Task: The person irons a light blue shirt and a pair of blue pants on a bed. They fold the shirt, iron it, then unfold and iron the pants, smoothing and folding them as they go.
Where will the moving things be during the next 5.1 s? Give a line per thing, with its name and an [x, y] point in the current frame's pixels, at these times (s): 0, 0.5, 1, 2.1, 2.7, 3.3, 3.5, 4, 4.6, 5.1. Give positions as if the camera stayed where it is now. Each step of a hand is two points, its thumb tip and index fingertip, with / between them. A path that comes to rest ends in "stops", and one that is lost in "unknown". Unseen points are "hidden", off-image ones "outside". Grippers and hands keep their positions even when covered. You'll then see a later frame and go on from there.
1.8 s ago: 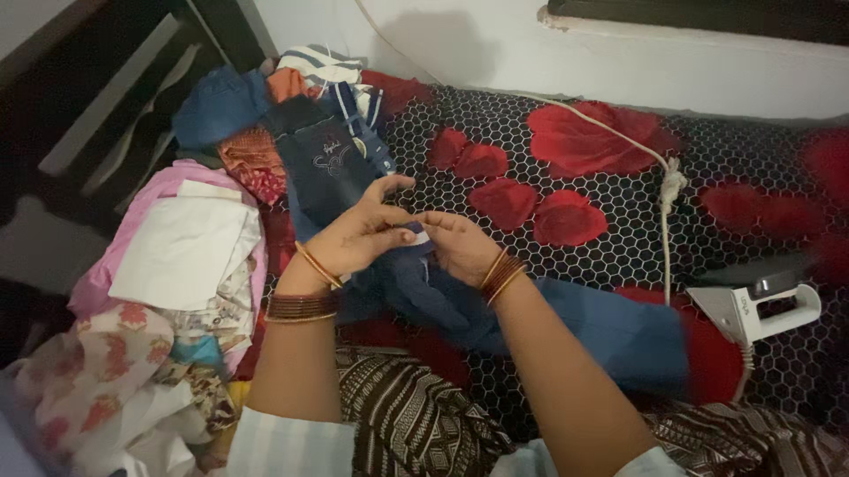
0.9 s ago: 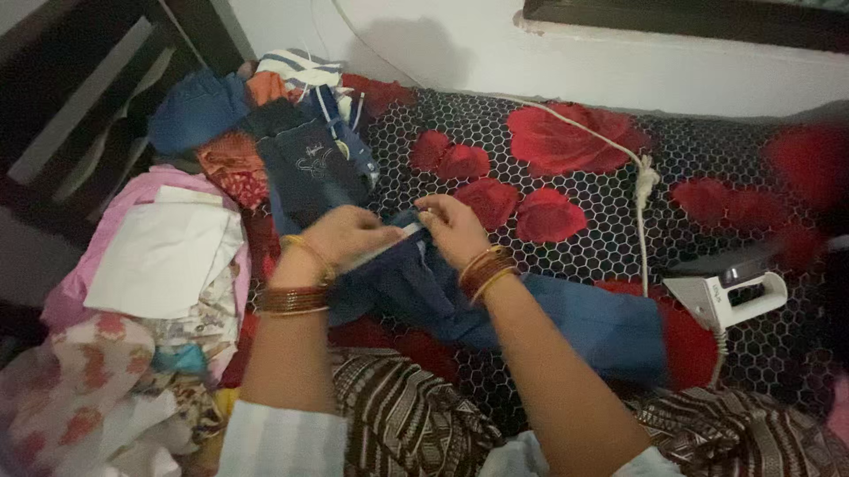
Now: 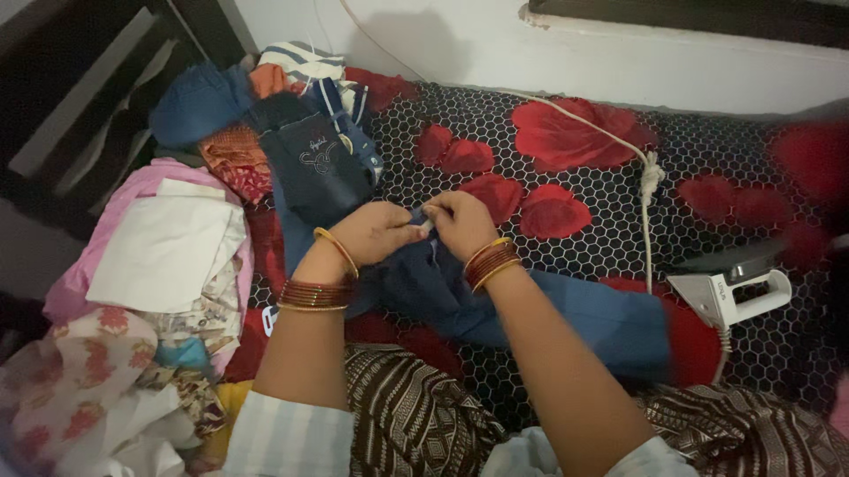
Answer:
navy belt with white stripe: [422, 225] [388, 259] [388, 275] [389, 269] [392, 273] [377, 268] [372, 263] [362, 268] [358, 253] [358, 247]
left hand: [426, 233]/[404, 241] [401, 249]/[414, 260] [402, 244]/[394, 248] [398, 255]/[406, 255] [393, 236]/[399, 239] [396, 218]/[400, 224] [393, 245]/[371, 253] [378, 252]/[379, 253] [376, 237]/[378, 241] [369, 222]/[374, 226]
right hand: [429, 208]/[428, 206] [447, 204]/[433, 197] [436, 229]/[431, 209] [434, 223]/[427, 212] [431, 232]/[427, 239] [423, 239]/[412, 230] [431, 231]/[420, 225] [408, 233]/[394, 224] [418, 217]/[414, 219] [422, 208]/[414, 211]

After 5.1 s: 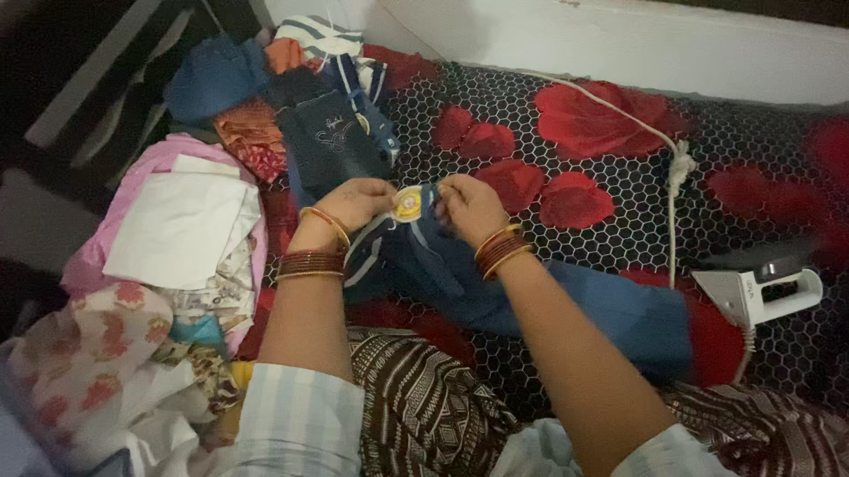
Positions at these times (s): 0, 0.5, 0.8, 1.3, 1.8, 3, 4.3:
blue pants: [491, 291] [497, 272] [546, 298] [546, 298] [512, 284] [519, 284] [503, 295]
navy belt with white stripe: [378, 228] [367, 238] [393, 204] [453, 194] [502, 198] [520, 195] [517, 182]
left hand: [391, 203]/[395, 207] [316, 162]/[314, 177] [338, 142]/[358, 147] [358, 192]/[364, 189] [393, 201]/[412, 171] [390, 231]/[402, 225] [407, 232]/[407, 230]
right hand: [448, 192]/[439, 195] [511, 171]/[510, 165] [444, 240]/[431, 199] [471, 181]/[491, 167] [547, 145]/[548, 154] [579, 160]/[611, 160] [439, 236]/[433, 230]

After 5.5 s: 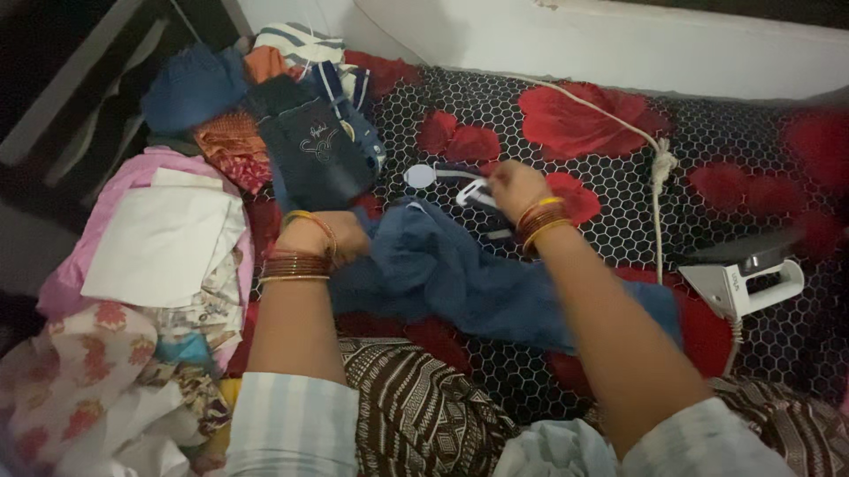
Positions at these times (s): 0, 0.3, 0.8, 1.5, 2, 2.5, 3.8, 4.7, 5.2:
blue pants: [504, 294] [497, 290] [476, 291] [476, 291] [476, 291] [476, 291] [461, 290] [472, 260] [456, 237]
navy belt with white stripe: [475, 192] [484, 191] [431, 164] outside outside outside outside hidden hidden
left hand: [354, 251]/[357, 251] [382, 229]/[356, 236] [372, 194]/[342, 169] outside outside outside [378, 253]/[344, 247] [386, 109]/[362, 134] [273, 127]/[275, 133]
right hand: [488, 181]/[493, 176] [480, 207]/[526, 190] [452, 144]/[453, 124] outside outside [115, 455]/[102, 428] [484, 293]/[487, 252] [529, 286]/[531, 252] [577, 274]/[571, 260]

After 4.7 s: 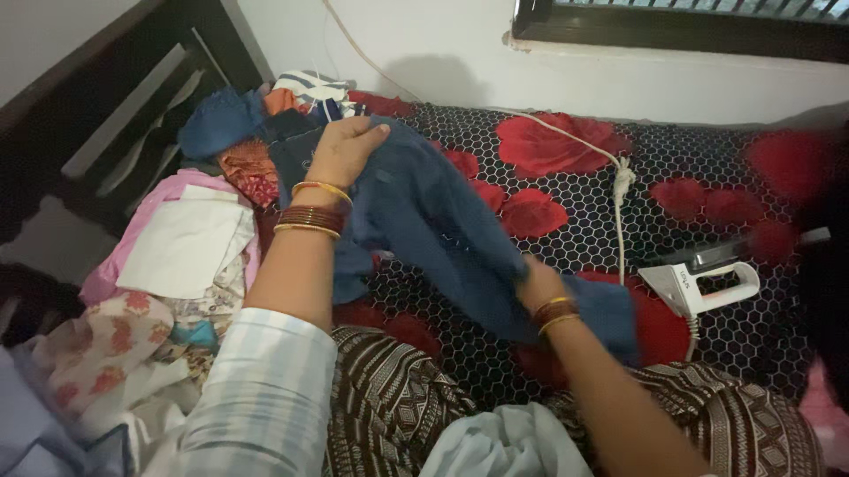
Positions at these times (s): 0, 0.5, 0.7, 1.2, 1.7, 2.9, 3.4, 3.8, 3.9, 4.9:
blue pants: [458, 245] [450, 234] [449, 278] [463, 290] [484, 288] [489, 275] [498, 276] [502, 278] [631, 289] [631, 289]
white corded iron: [699, 280] [699, 280] [699, 280] [699, 280] [699, 280] [721, 277] [721, 296] [749, 275] [761, 269] [803, 247]
left hand: [386, 126]/[368, 147] [299, 151]/[300, 156] [287, 224]/[280, 228] [443, 271]/[454, 246] [466, 256]/[467, 251] [494, 247]/[498, 233] [630, 322]/[618, 322] [643, 336]/[625, 334] [652, 333]/[634, 334] [711, 161]/[700, 184]
right hand: [519, 283]/[521, 254] [558, 267]/[552, 255] [516, 361]/[503, 327] [597, 293]/[610, 275] [624, 311]/[635, 300] [673, 287]/[685, 292] [725, 301]/[722, 321] [766, 284]/[764, 296] [780, 279]/[779, 291] [813, 261]/[803, 272]

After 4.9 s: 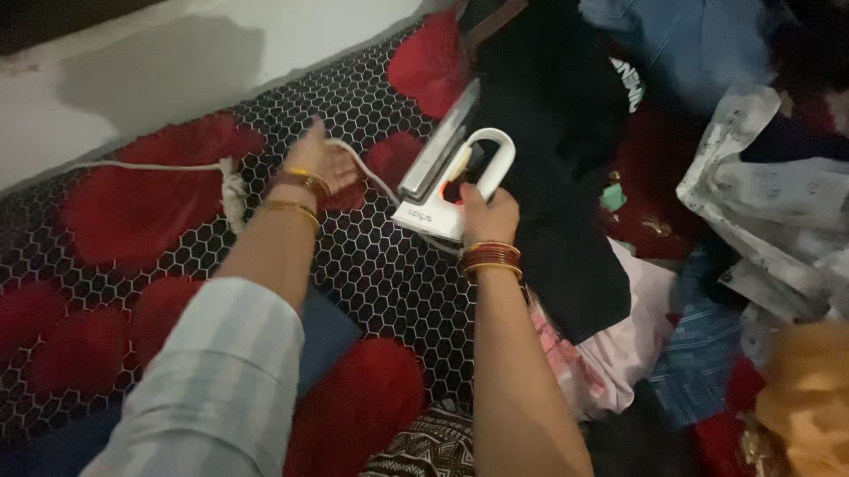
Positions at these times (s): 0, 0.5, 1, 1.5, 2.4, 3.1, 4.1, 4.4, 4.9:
blue pants: [316, 338] [316, 338] [316, 338] [101, 454] [234, 387] [207, 419] [179, 420] [147, 449] [196, 399]
white corded iron: [454, 175] [431, 190] [438, 182] stops
left hand: [317, 120]/[340, 143] [311, 147]/[318, 168] [247, 242]/[258, 248] [273, 267]/[285, 275] [241, 276]/[242, 251] [37, 438]/[6, 410] outside/[23, 442] outside [13, 422]/[18, 416]
right hand: [467, 188]/[471, 197] [449, 193]/[456, 206] [368, 231]/[366, 222] [330, 299]/[334, 272] [413, 242]/[432, 223] [158, 385]/[140, 355] [126, 447]/[130, 435] [137, 430]/[132, 412] [159, 339]/[150, 325]

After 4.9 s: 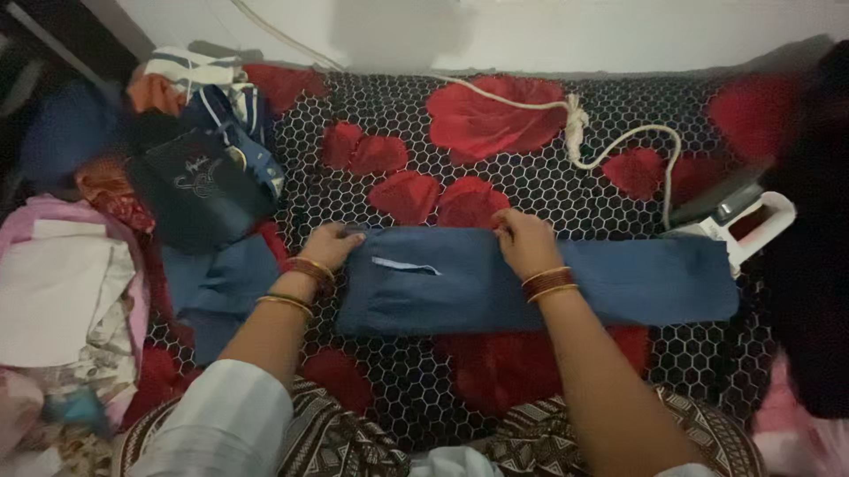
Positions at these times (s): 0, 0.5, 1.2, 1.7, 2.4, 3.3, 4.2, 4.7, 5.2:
blue pants: [517, 284] [519, 287] [429, 275] [420, 271] [426, 272] [427, 269] [440, 267] [433, 275] [433, 275]
left hand: [362, 236]/[352, 234] [372, 230]/[362, 240] [279, 207]/[260, 199] [406, 232]/[404, 223] [400, 232]/[399, 222] [484, 279]/[487, 235] [497, 322]/[502, 294] [521, 283]/[511, 251] [522, 290]/[508, 249]
right hand: [499, 230]/[495, 218] [492, 240]/[497, 235] [513, 224]/[515, 218] [611, 227]/[611, 218] [615, 235]/[628, 230] [615, 241]/[645, 241] [601, 303]/[589, 288] [692, 243]/[700, 248] [761, 225]/[765, 234]

